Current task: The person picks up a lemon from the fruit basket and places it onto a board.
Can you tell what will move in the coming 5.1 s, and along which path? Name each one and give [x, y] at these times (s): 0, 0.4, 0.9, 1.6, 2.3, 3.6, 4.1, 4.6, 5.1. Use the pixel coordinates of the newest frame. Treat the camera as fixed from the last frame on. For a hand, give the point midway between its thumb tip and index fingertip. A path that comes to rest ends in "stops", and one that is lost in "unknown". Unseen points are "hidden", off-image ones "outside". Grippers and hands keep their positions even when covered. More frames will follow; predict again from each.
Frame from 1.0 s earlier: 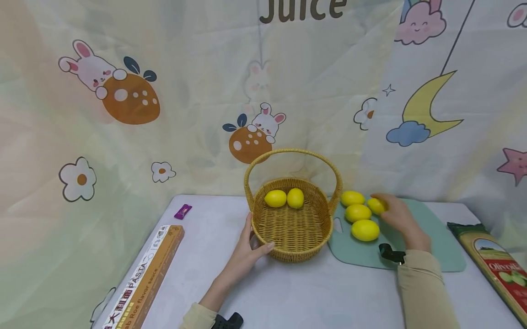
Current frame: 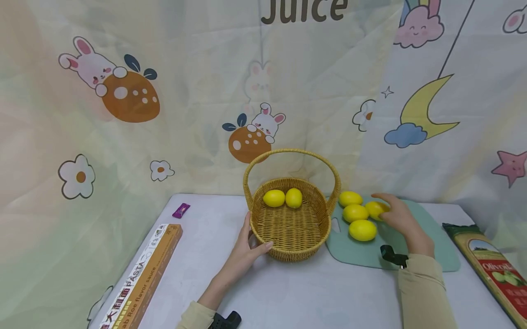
yellow lemon: [293, 197] [293, 197] [293, 197] [293, 197] [293, 197] [292, 199] [292, 199] [294, 214] [292, 224]
right hand: [381, 206] [380, 204] [378, 199] [360, 197] [323, 203] [291, 197] [290, 199] [290, 211] [293, 223]

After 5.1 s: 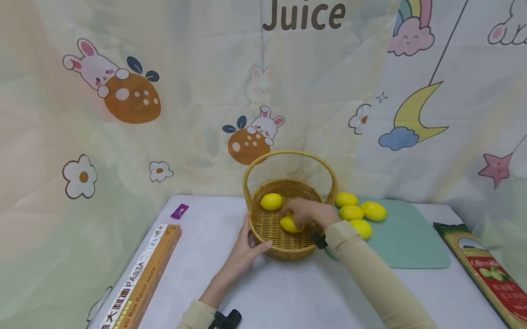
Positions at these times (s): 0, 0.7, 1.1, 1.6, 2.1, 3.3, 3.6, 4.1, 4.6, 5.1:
yellow lemon: [291, 224] [291, 238] [296, 230] [314, 223] [339, 216] [377, 219] stops
right hand: [292, 223] [292, 241] [296, 233] [315, 226] [337, 220] [381, 220] stops

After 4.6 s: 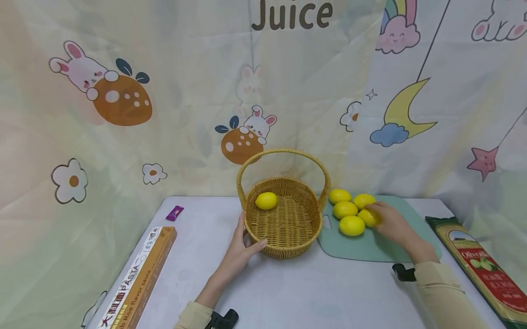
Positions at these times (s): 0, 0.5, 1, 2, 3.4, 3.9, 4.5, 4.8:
yellow lemon: [266, 201] [266, 201] [266, 201] [266, 201] [266, 201] [264, 201] [263, 206] [263, 212]
right hand: [376, 217] [374, 215] [360, 211] [310, 216] [278, 202] [269, 200] [264, 204] [262, 211]

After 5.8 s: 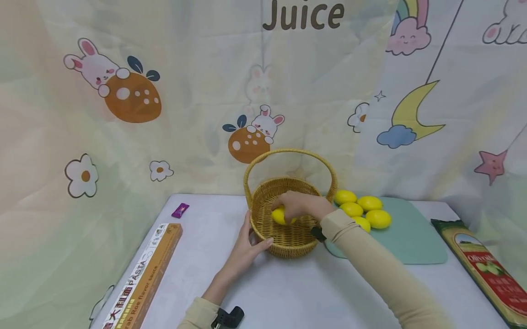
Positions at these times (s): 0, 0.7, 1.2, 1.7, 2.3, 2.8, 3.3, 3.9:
yellow lemon: [282, 216] [297, 214] [320, 213] [341, 215] [371, 219] [382, 228] stops
right hand: [281, 217] [298, 218] [320, 215] [343, 218] [373, 219] [385, 231] [385, 235] [384, 231]

